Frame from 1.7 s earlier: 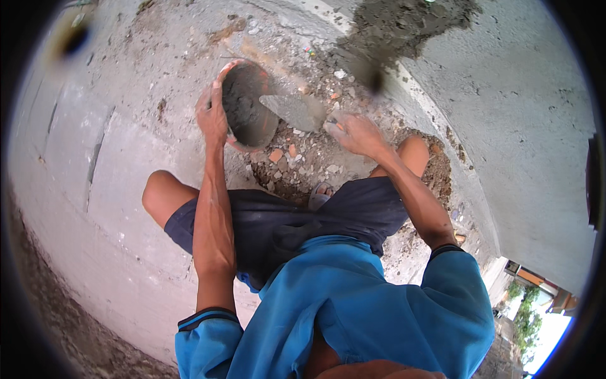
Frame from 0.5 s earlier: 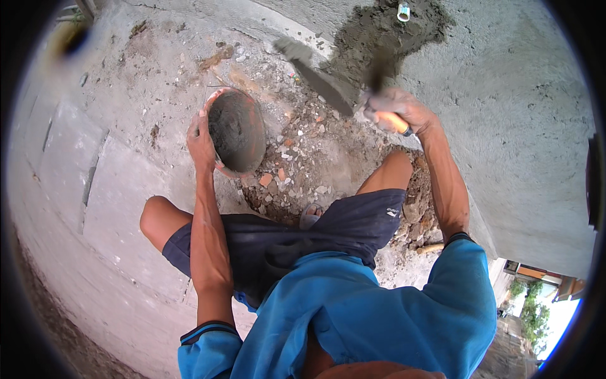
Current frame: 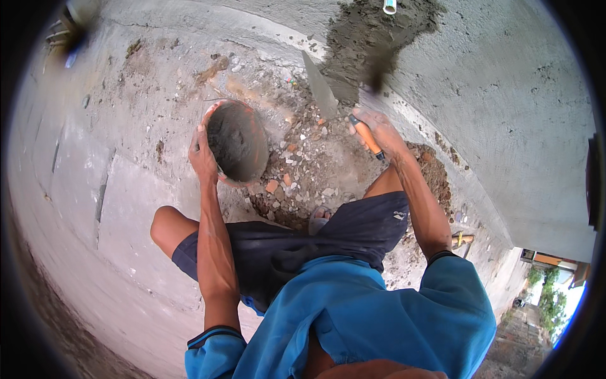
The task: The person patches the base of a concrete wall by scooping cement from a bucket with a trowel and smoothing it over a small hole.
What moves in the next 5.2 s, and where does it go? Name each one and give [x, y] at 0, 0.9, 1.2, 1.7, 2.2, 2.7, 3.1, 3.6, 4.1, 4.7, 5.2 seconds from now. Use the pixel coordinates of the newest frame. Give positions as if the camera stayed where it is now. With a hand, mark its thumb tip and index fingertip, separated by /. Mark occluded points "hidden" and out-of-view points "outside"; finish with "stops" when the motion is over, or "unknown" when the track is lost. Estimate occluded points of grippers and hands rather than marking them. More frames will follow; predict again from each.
pointed trowel with orange handle: [327, 100] [425, 43] [414, 74] [390, 38] [377, 51] [382, 50] [369, 62] [363, 54] [354, 54] [283, 134] [245, 164]
left hand: [200, 127]/[207, 123] [203, 123]/[210, 119] [204, 125]/[207, 123] [210, 120]/[208, 121] [209, 122]/[207, 120] [207, 124]/[206, 121] [207, 124]/[207, 121] [206, 125]/[206, 121] [205, 125]/[208, 122] [206, 125]/[207, 123] [210, 126]/[211, 123]
right hand: [355, 112]/[351, 122] [429, 68]/[437, 68] [425, 99]/[421, 101] [374, 57]/[379, 57] [371, 74]/[374, 74] [370, 73]/[368, 72] [358, 87]/[361, 84] [341, 76]/[345, 74] [336, 83]/[343, 80] [306, 148]/[310, 142] [259, 169]/[267, 165]

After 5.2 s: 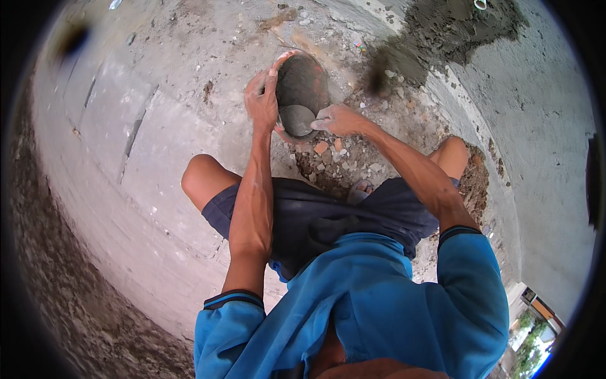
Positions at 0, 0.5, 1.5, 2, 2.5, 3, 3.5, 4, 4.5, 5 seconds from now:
pointed trowel with orange handle: [300, 120] [332, 103] [455, 99] [473, 73] [460, 71] [431, 76] [430, 79] [430, 78] [459, 60] [514, 69]
left hand: [271, 73]/[271, 71] [265, 72]/[265, 70] [267, 68]/[271, 66] [263, 69]/[269, 67] [265, 69]/[270, 69] [264, 69]/[268, 66] stops
right hand: [315, 128]/[322, 126] [347, 124]/[356, 117] [468, 115]/[471, 122] [472, 106]/[481, 97] [456, 98]/[459, 95] [426, 101]/[429, 102] [431, 107]/[435, 106] [424, 105]/[429, 104] [467, 84]/[470, 76] [513, 104]/[505, 105]

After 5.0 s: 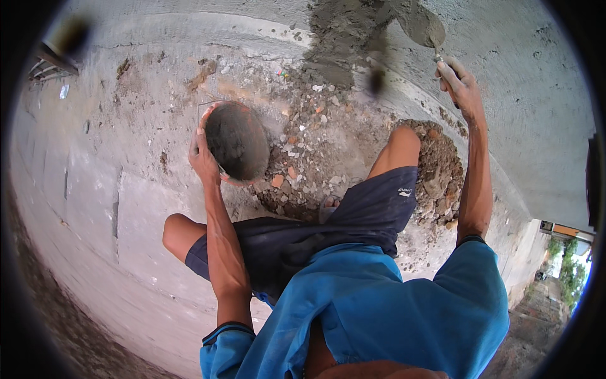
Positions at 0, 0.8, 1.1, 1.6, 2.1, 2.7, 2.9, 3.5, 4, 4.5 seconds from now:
pointed trowel with orange handle: [427, 30] [380, 21] [366, 59] [369, 35] [406, 20] [367, 50] [382, 76] outside outside [448, 28]
orange cement bucket: [235, 142] [231, 142] [232, 143] [233, 145] [231, 144] [235, 143] [236, 144] [228, 153] [234, 146] [233, 147]
left hand: [198, 130]/[206, 124] [192, 133]/[202, 123] [193, 135]/[199, 128] [194, 134]/[202, 123] [193, 136]/[200, 129] [196, 136]/[203, 128] [194, 138]/[202, 129] [190, 146]/[198, 138] [197, 135]/[204, 130] [198, 136]/[206, 131]
right hand: [438, 65]/[432, 70] [383, 33]/[359, 24] [371, 72]/[353, 74] [369, 42]/[360, 39] [418, 36]/[395, 32] [376, 79]/[370, 85] [400, 92]/[401, 82] outside [441, 8]/[450, 5] [463, 48]/[467, 55]

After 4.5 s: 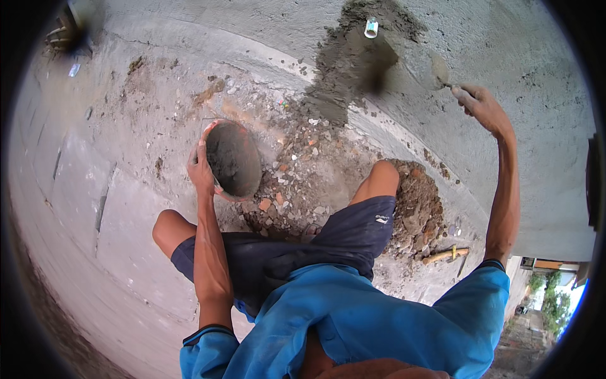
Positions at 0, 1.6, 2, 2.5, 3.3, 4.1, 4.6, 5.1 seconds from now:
pointed trowel with orange handle: [440, 73] [401, 77] [342, 106] [368, 78] [349, 101] [371, 73] [346, 94] [315, 53]
right hand: [451, 91]/[455, 98] [395, 108]/[403, 103] [333, 124]/[336, 123] [358, 95]/[358, 91] [341, 122]/[343, 122] [364, 95]/[363, 95] [344, 113]/[340, 115] [321, 72]/[309, 78]

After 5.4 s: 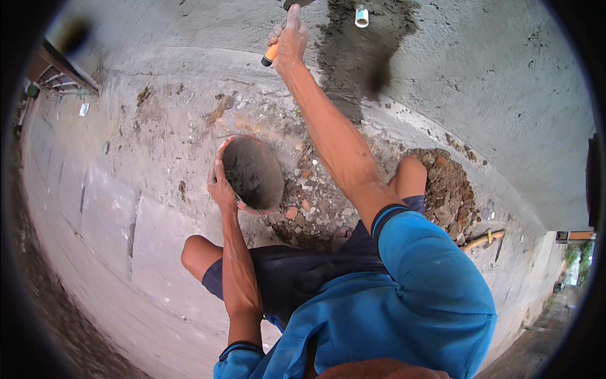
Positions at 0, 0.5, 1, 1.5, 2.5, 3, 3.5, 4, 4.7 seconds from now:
pointed trowel with orange handle: [296, 3] [290, 62] [321, 31] [326, 44] [418, 15] [445, 39] [434, 22] [434, 20] [419, 46]
right hand: [294, 9]/[286, 28] [282, 73]/[277, 88] [309, 52]/[298, 59] [318, 64]/[315, 71] [434, 32]/[439, 29] [463, 56]/[469, 70] [453, 37]/[457, 33] [455, 45]/[465, 45] [435, 56]/[441, 74]

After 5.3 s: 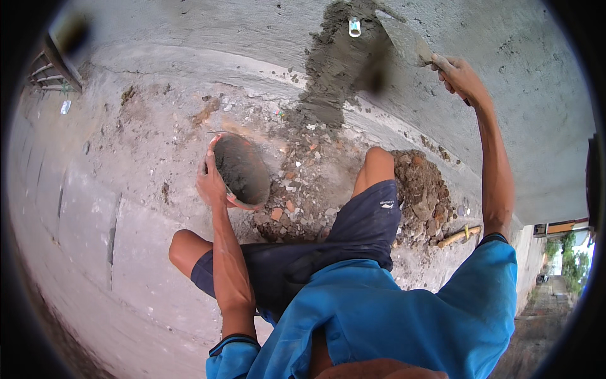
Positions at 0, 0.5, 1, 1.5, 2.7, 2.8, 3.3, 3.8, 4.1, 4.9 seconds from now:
pointed trowel with orange handle: [415, 49] [427, 24] [391, 7] [398, 11] [412, 25] [408, 36] [427, 19] [418, 15] [407, 14] [422, 23]
right hand: [434, 58]/[437, 72] [442, 43]/[445, 42] [408, 11]/[417, 12] [411, 18]/[418, 16] [426, 34]/[431, 48] [422, 46]/[428, 51] [441, 40]/[447, 34] [430, 29]/[437, 22] [424, 24]/[430, 21] [433, 39]/[439, 36]

